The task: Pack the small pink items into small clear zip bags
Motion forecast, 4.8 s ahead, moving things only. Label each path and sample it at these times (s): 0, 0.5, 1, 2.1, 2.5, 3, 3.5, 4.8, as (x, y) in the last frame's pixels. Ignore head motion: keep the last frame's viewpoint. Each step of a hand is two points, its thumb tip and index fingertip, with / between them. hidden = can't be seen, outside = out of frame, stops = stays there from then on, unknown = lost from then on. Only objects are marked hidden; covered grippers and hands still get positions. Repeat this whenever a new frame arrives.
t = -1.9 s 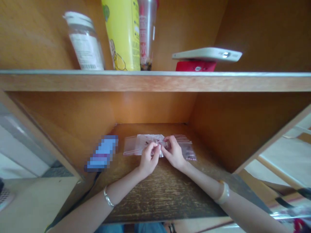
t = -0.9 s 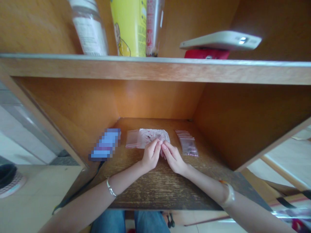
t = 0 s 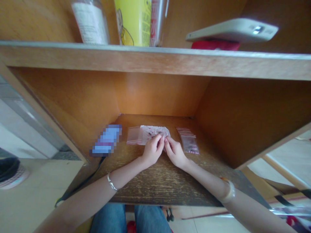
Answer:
small clear zip bag: (164, 140) (163, 139) (164, 139) (164, 137) (164, 138) (165, 134) (168, 128) (161, 124)
left hand: (163, 138)/(162, 145) (162, 140)/(164, 143) (162, 138)/(161, 143) (159, 139)/(164, 132) (159, 140)/(166, 136) (162, 140)/(166, 138) (160, 142)/(155, 130) (156, 132)/(158, 133)
right hand: (164, 140)/(164, 147) (163, 141)/(163, 145) (164, 140)/(163, 143) (162, 141)/(161, 144) (165, 132)/(159, 138) (165, 134)/(162, 139) (164, 132)/(166, 130) (163, 131)/(164, 126)

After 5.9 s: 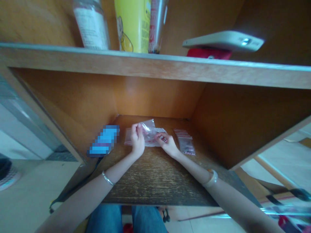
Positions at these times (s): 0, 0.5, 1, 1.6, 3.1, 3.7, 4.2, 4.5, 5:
small clear zip bag: (149, 129) (157, 121) (158, 121) (159, 122) (159, 124) stops
left hand: (140, 125)/(143, 128) (151, 129)/(151, 131) (151, 129)/(150, 130) (154, 131)/(154, 133) (156, 133)/(157, 135) (156, 132)/(158, 135) (157, 134)/(156, 139) (157, 134)/(155, 140) (157, 134)/(154, 141)
right hand: (156, 136)/(155, 139) (162, 132)/(161, 133) (162, 132)/(162, 132) (161, 132)/(161, 133) (159, 133)/(158, 135) (158, 135)/(157, 136) (159, 135)/(159, 139) (159, 135)/(163, 142) (159, 136)/(167, 144)

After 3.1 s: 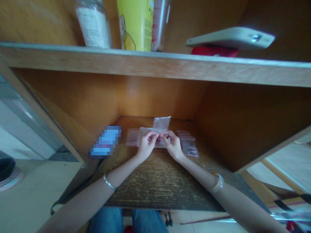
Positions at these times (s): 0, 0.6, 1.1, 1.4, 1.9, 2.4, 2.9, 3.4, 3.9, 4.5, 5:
small clear zip bag: (161, 126) (163, 126) (164, 126) (164, 126) (163, 127) (160, 127) (155, 134) (154, 134) (157, 137) (154, 134) (145, 135)
left hand: (158, 135)/(159, 136) (158, 133)/(160, 136) (159, 135)/(158, 140) (159, 135)/(157, 141) (159, 136)/(156, 142) (156, 133)/(154, 138) (144, 126)/(144, 127) (144, 126)/(142, 125) (147, 129)/(147, 129) (143, 129)/(146, 131) (137, 130)/(142, 127)
right hand: (162, 135)/(160, 136) (160, 137)/(159, 137) (161, 137)/(161, 140) (161, 137)/(165, 144) (161, 137)/(169, 145) (164, 136)/(166, 145) (161, 139)/(165, 149) (160, 138)/(165, 148) (163, 136)/(163, 143) (161, 140)/(161, 132) (150, 146)/(145, 144)

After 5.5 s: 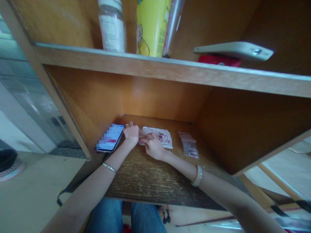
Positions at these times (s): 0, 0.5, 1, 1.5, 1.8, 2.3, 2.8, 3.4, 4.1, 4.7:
small clear zip bag: (140, 136) (141, 135) (133, 136) stops
small clear zip bag: (190, 149) (190, 149) (190, 149) (192, 153) (177, 133) (163, 135) (164, 138) stops
left hand: (133, 127)/(135, 128) (135, 129)/(138, 130) (147, 131)/(151, 127) (153, 133)/(156, 130) (157, 134)/(158, 127) (159, 135)/(161, 131) (161, 138)/(164, 134) (161, 139)/(163, 136) (160, 138)/(163, 135) (159, 137)/(161, 137)
right hand: (147, 144)/(140, 143) (145, 146)/(138, 145) (182, 141)/(176, 136) (190, 147)/(189, 147) (182, 133)/(178, 131) (161, 132)/(162, 133) (164, 137)/(161, 137) (165, 137)/(163, 138) stops

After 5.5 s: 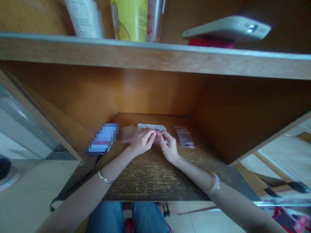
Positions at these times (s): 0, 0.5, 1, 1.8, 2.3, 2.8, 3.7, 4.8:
small clear zip bag: (157, 137) (158, 136) (159, 136) (156, 135) (159, 132) (158, 129) (158, 127) (157, 131)
left hand: (154, 135)/(156, 135) (155, 136)/(156, 137) (154, 136)/(155, 138) (154, 132)/(153, 131) (155, 134)/(157, 131) (153, 133)/(156, 126) (155, 133)/(154, 126) (151, 132)/(152, 130)
right hand: (158, 134)/(156, 138) (157, 138)/(158, 141) (157, 139)/(159, 143) (156, 139)/(157, 143) (156, 137)/(156, 141) (159, 133)/(157, 135) (162, 129)/(165, 128) (165, 130)/(164, 127)

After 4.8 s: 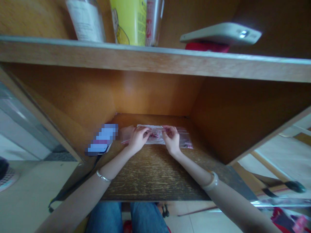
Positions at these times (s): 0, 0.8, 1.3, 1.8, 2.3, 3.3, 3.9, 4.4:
small clear zip bag: (156, 131) (156, 133) (156, 133) (156, 131) (155, 132) (152, 123) (153, 121) (149, 124)
right hand: (164, 131)/(163, 128) (165, 129)/(161, 127) (165, 131)/(162, 125) (160, 134)/(158, 132) (159, 135)/(154, 132) (158, 132)/(156, 132) stops

